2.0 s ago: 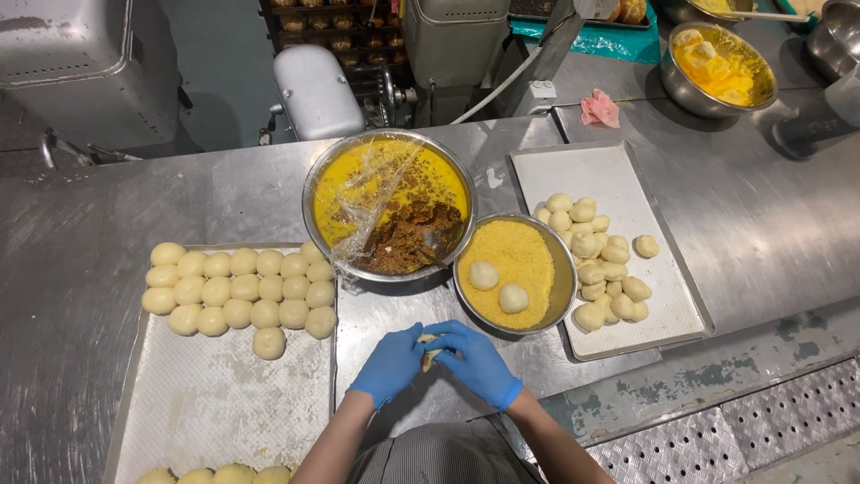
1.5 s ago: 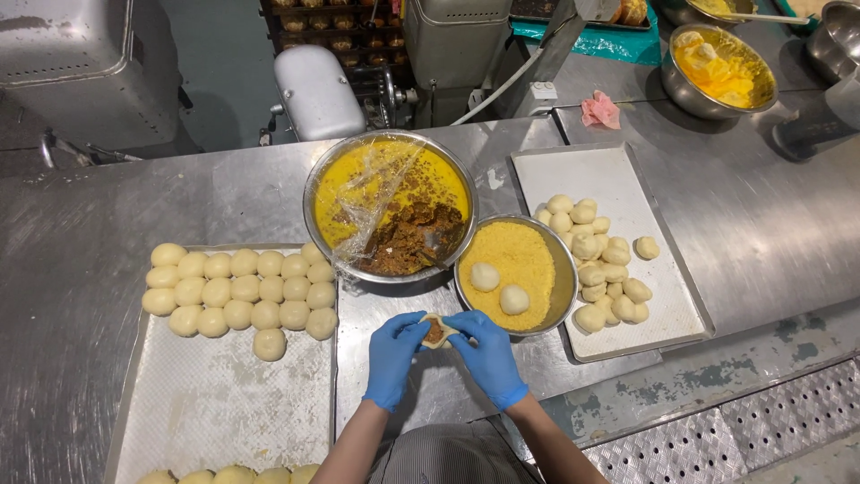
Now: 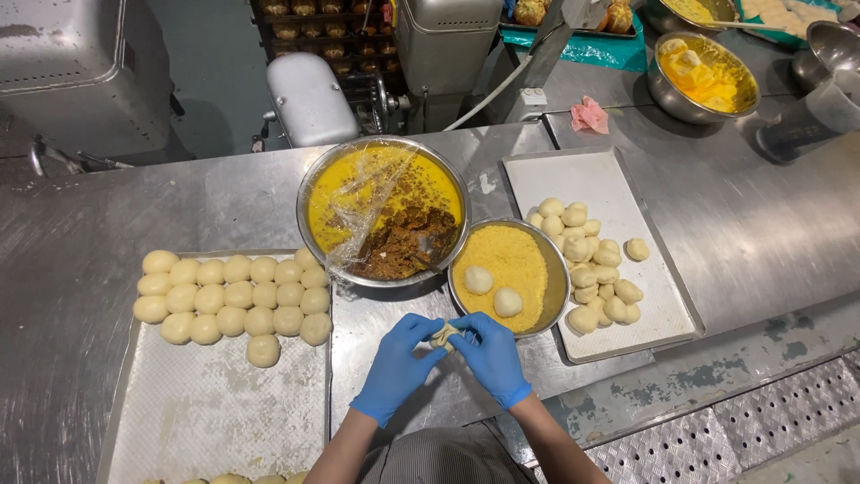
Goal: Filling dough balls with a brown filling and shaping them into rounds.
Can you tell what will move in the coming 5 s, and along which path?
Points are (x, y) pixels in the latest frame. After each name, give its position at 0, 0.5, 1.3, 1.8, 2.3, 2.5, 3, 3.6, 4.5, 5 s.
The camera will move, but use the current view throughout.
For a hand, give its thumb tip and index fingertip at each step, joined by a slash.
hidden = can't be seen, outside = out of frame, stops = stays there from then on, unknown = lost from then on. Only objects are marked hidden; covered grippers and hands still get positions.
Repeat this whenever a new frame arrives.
filled dough ball: (443, 336) (444, 351) (432, 358) (430, 357) (422, 356) (420, 344) (427, 345) (415, 328) (421, 339) (434, 333)
left hand: (441, 349)/(443, 326) (440, 339)/(436, 296) (429, 323)/(449, 320) (424, 320)/(442, 331) (421, 320)/(441, 337) (406, 314)/(428, 324) (408, 313)/(434, 312) (389, 314)/(407, 303) (404, 320)/(422, 306) (414, 316)/(433, 304)
right hand: (451, 336)/(453, 323) (445, 352)/(453, 346) (438, 350)/(432, 332) (435, 349)/(431, 331) (432, 356)/(423, 338) (422, 361)/(413, 330) (436, 341)/(428, 326) (425, 363)/(420, 326) (444, 362)/(436, 347) (458, 357)/(449, 341)

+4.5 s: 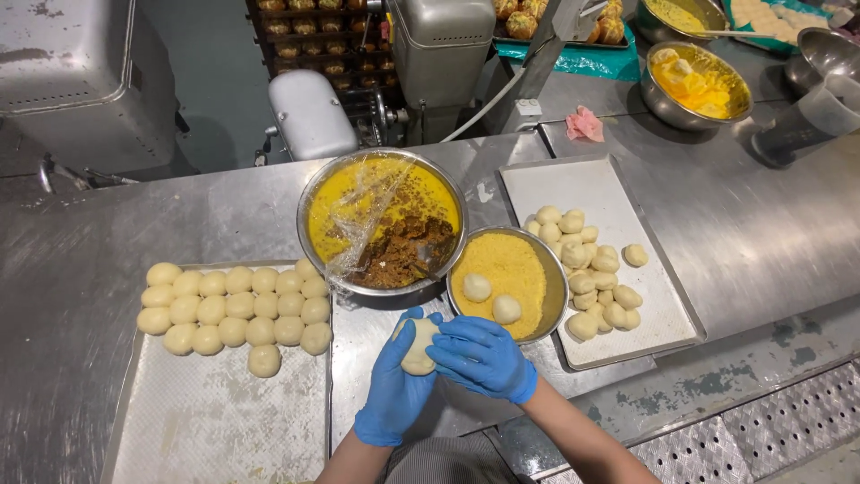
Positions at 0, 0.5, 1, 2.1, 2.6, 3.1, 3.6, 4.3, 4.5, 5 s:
filled dough ball: (418, 346) (429, 342) hidden (533, 298) stops
pale dough ball: (265, 360) (265, 360) (265, 360) (266, 358) (286, 359) (352, 372) (371, 369) (392, 367) (395, 373) (399, 369)
left hand: (400, 326)/(418, 312) (411, 322)/(429, 310) (426, 339)/(421, 323) (255, 352)/(241, 349) (283, 367)/(280, 362) (338, 338)/(346, 359) (343, 338)/(364, 356) (388, 347)/(396, 343) (397, 353)/(401, 352) (407, 362)/(406, 350)
right hand: (440, 367)/(432, 352) (454, 363)/(445, 347) (537, 299)/(541, 281) (485, 300)/(485, 281) (420, 341)/(418, 323) (358, 377)/(370, 380) (381, 345)/(379, 358) (408, 352)/(418, 361) (412, 349)/(417, 359) (428, 337)/(416, 347)

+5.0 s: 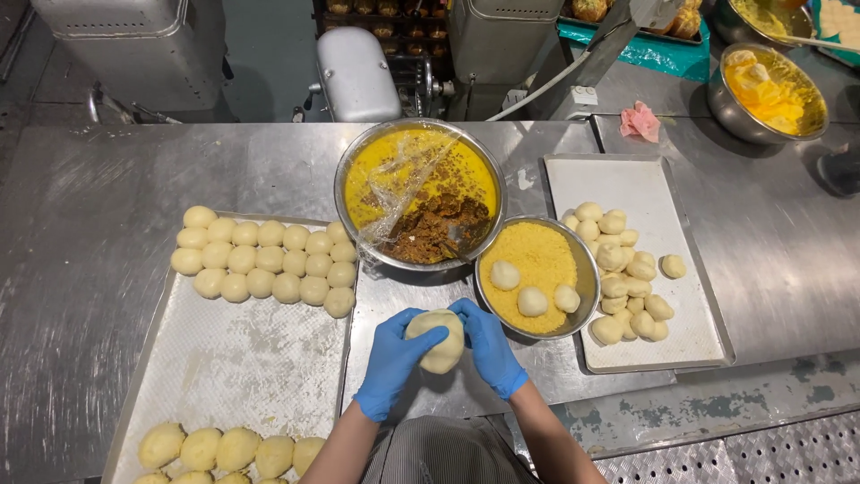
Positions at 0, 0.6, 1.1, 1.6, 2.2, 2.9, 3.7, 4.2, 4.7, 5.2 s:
pale dough ball: (437, 340) (441, 327) (447, 325) (443, 330) (443, 322) (453, 326) (448, 329) (447, 330) (449, 321) (441, 324)
left hand: (442, 335)/(440, 323) (439, 325)/(433, 314) (452, 331)/(446, 314) (446, 329)/(446, 309) (439, 317)/(439, 313) (435, 308)/(442, 317) (424, 302)/(432, 316) (422, 306)/(432, 316) (437, 299)/(442, 304) (421, 292)/(427, 309)

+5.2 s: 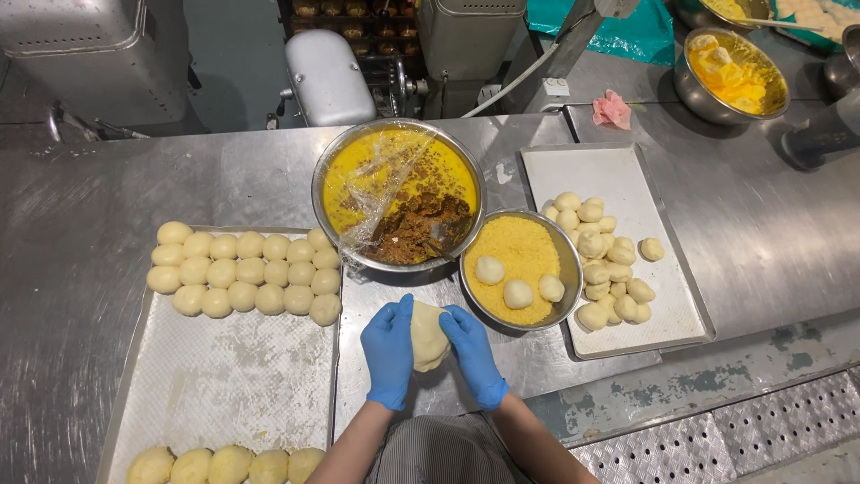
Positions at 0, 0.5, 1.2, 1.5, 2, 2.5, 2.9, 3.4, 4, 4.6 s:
pale dough ball: (427, 335) (439, 320) (427, 323) (440, 328) (431, 331) (426, 321) (431, 318) (429, 314) (431, 317) (382, 312)
left hand: (408, 302)/(415, 318) (396, 300)/(413, 298) (417, 312)/(416, 301) (433, 316)/(434, 306) (425, 316)/(425, 307) (413, 303)/(409, 296) (421, 308)/(423, 299) (404, 302)/(420, 288) (428, 324)/(439, 308) (377, 316)/(384, 298)
right hand: (442, 318)/(433, 323) (439, 332)/(443, 314) (450, 317)/(445, 312) (451, 311)/(450, 306) (442, 339)/(439, 329) (446, 308)/(439, 304) (439, 313)/(441, 289) (429, 318)/(434, 287) (432, 298)/(442, 288) (420, 272)/(426, 237)

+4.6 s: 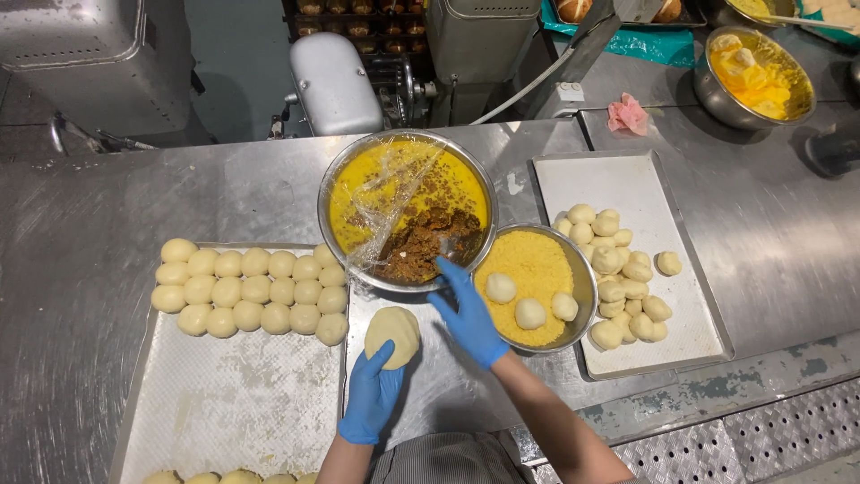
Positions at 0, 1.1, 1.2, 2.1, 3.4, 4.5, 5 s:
pale dough ball: (392, 336) (372, 316) (372, 316) (367, 320) (359, 323) stops
left hand: (388, 341)/(394, 321) (359, 320)/(370, 304) (359, 321)/(370, 306) (350, 324)/(365, 308) (342, 327)/(358, 312) stops
right hand: (432, 298)/(439, 259) (461, 264)/(456, 258) (461, 269)/(460, 267) (435, 258)/(410, 251) (462, 257)/(447, 246) (455, 262)/(452, 259) (440, 250)/(438, 245)

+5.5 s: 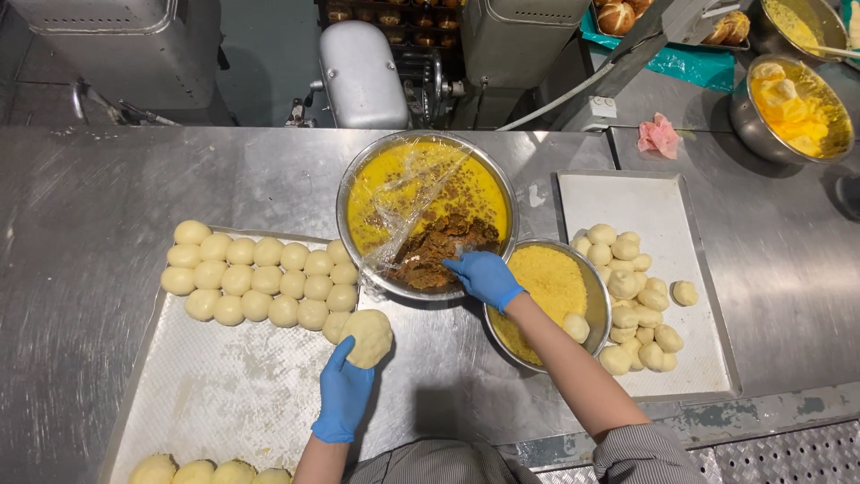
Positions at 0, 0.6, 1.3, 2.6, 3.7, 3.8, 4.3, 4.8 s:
pale dough ball: (365, 339) (366, 340) (370, 333) (404, 281) (444, 357) (450, 362) (464, 378) (460, 387)
metal spoon: (457, 251) (461, 249) (460, 259) (463, 260) (480, 287) stops
left hand: (348, 342)/(367, 327) (348, 343)/(366, 328) (349, 333)/(366, 319) (405, 285)/(403, 258) (448, 364)/(446, 329) (457, 366)/(451, 331) (467, 380)/(462, 334) (460, 381)/(465, 337)
right hand: (461, 274)/(444, 260) (452, 273)/(435, 265) (462, 288)/(455, 281) (469, 277)/(467, 268) (477, 369)/(476, 359) (481, 373)/(481, 362) (486, 381)/(486, 353) (477, 388)/(481, 352)

